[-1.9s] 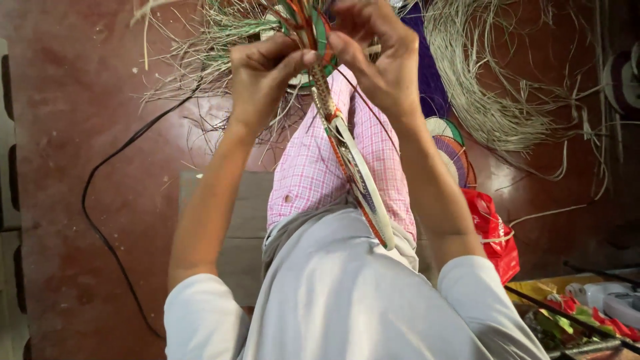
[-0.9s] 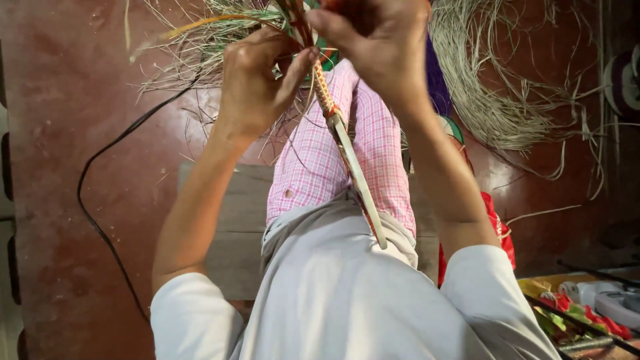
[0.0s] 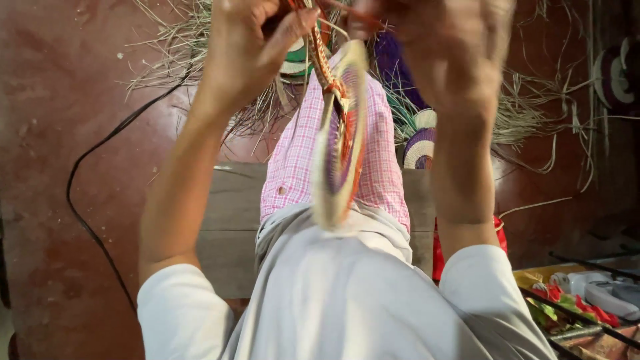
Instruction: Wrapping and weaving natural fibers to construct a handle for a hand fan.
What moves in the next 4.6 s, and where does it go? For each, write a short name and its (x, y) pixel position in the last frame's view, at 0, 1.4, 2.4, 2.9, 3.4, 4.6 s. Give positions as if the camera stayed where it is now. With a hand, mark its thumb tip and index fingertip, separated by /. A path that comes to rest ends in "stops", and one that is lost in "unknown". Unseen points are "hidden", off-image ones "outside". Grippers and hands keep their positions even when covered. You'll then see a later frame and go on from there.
round woven fan with purple ring: (339, 135) (400, 167) (411, 180) (421, 182) (412, 179) (383, 159)
left hand: (317, 12)/(281, 45) (432, 72)/(419, 51) (459, 126)/(474, 122) (464, 139)/(462, 131) (458, 125)/(450, 105) (426, 181)/(463, 168)

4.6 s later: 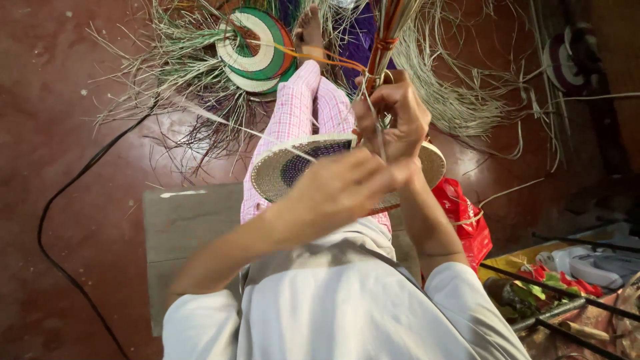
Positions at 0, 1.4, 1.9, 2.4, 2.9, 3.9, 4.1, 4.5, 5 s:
round woven fan with purple ring: (340, 165) (344, 188) (342, 183) (388, 205) (358, 168) (381, 173) (393, 174) (404, 166) (405, 165)
left hand: (383, 182)/(411, 165) (396, 98)/(400, 79) (379, 117)/(382, 97) (427, 186)/(454, 163) (381, 107)/(385, 66) (397, 87)/(400, 96) (407, 86)/(408, 94) (401, 73)/(395, 75) (392, 77)/(383, 82)
right hand: (354, 106)/(372, 104) (377, 129)/(389, 143) (475, 72)/(467, 80) (322, 95)/(321, 92) (362, 111)/(360, 81) (435, 51)/(418, 69) (408, 107)/(407, 104) (429, 90)/(427, 92) (423, 98)/(417, 96)

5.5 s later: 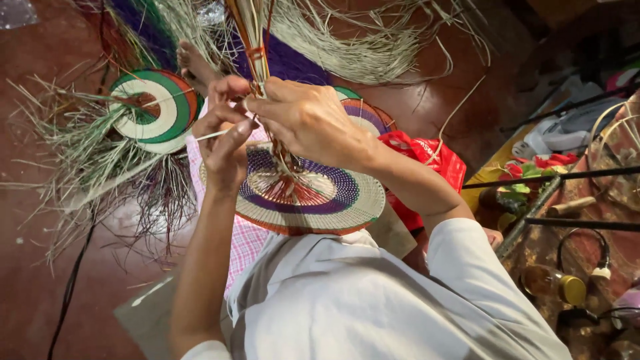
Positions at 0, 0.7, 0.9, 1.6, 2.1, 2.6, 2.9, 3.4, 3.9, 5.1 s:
round woven fan with purple ring: (295, 187) (278, 204) (278, 209) (274, 206) (171, 215) (193, 230) (200, 227) (198, 231) (204, 235) (212, 244)
left hand: (243, 122)/(250, 124) (274, 151)/(254, 106) (281, 157)/(258, 106) (259, 134)/(253, 113) (44, 172)/(66, 126) (74, 167)/(95, 129) (104, 152)/(106, 120) (108, 155)/(110, 119) (108, 157)/(126, 128) (139, 166)/(135, 121)
right hand: (265, 114)/(249, 111) (309, 79)/(305, 86) (311, 57)/(304, 62) (338, 44)/(330, 44) (342, 108)/(336, 113) (324, 132)/(321, 138) (278, 105)/(279, 107) (59, 108)/(59, 107) (158, 165)/(156, 159) (178, 152)/(181, 154)

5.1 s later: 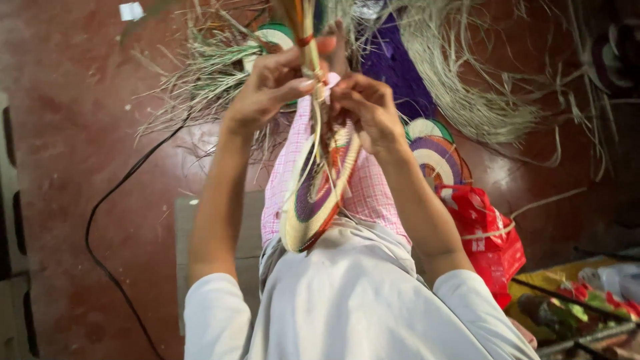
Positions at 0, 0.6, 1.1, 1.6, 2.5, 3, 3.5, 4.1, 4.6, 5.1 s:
round woven fan with purple ring: (320, 180) (348, 114) (350, 64) (390, 82) (371, 87) (359, 83) (323, 98) (331, 77) (324, 76) (325, 72)
curved knife with wooden handle: (636, 359) (636, 359) (636, 359) (636, 359) (626, 331) (620, 313) (474, 145) (323, 132) (307, 138) (304, 142)
left hand: (318, 86)/(334, 51) (330, 19)/(327, 6) outside (391, 36)/(393, 27) (369, 15)/(353, 22) (314, 59)/(287, 65) (300, 143)/(312, 129) (282, 95)/(293, 116) (275, 95)/(285, 118) (274, 89)/(279, 113)
right hand: (339, 93)/(338, 96) (410, 100)/(405, 100) (533, 108)/(528, 110) (495, 187)/(489, 187) unknown

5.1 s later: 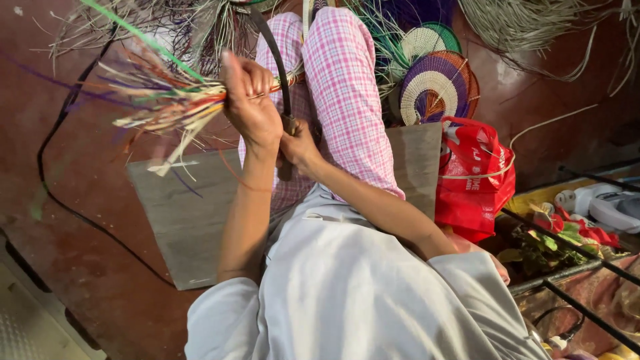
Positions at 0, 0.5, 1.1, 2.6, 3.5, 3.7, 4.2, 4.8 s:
round woven fan with purple ring: (315, 20) (315, 9) (317, 5) (316, 5) (313, 18) (314, 24) (289, 53) (309, 59)
curved knife with wooden handle: (285, 98) (268, 78) (290, 122) (280, 97) (292, 132) (301, 124) (445, 90) (333, 120)
left hand: (230, 61)/(246, 94) (223, 68)/(244, 103) (219, 60)/(238, 95) (227, 61)/(248, 99) (233, 82)/(227, 108) (214, 60)/(226, 107) outside (244, 106)/(239, 88)
right hand: (270, 125)/(289, 141) (266, 120)/(275, 129) (283, 152)/(285, 158) (264, 127)/(268, 127) (283, 144)/(298, 172) (296, 139)/(305, 168) (400, 98)/(398, 117) (311, 141)/(317, 158)

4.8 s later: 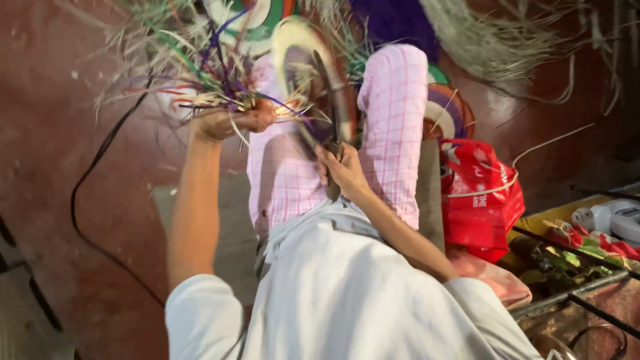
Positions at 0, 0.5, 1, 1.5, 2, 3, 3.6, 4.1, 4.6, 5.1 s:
round woven fan with purple ring: (312, 85) (300, 86) (297, 94) (299, 97) (306, 69) (306, 69) (306, 69) (306, 69) (305, 58) (351, 63)
curved knife with wooden handle: (333, 125) (296, 140) (287, 156) (286, 162) (289, 163) (522, 210) (475, 246) (468, 249) (462, 240) (450, 226)
bundle of multicolored fiber ends: hidden hidden hidden hidden (144, 123) (434, 130) (494, 178) hidden hidden hidden
red plastic bag: (480, 198) (480, 198) (480, 198) (480, 198) (480, 198) (480, 198) (523, 214) (512, 208) (513, 201) (518, 207)
left hand: (257, 113)/(253, 101) (242, 113)/(236, 142) (252, 136)/(235, 163) (252, 126)/(249, 156) (177, 101)/(192, 129) (456, 133)/(450, 144) (514, 203)/(499, 209) (482, 191)/(495, 188) (316, 134)/(304, 135) (359, 121)/(351, 102)
right hand: (316, 149)/(322, 163) (290, 160)/(300, 188) (289, 169)/(294, 197) (277, 171)/(295, 204) (283, 170)/(305, 207) (495, 199)/(505, 193) (470, 233)/(469, 234) (466, 234)/(468, 237) (465, 227)/(465, 226) (452, 230)/(457, 221)

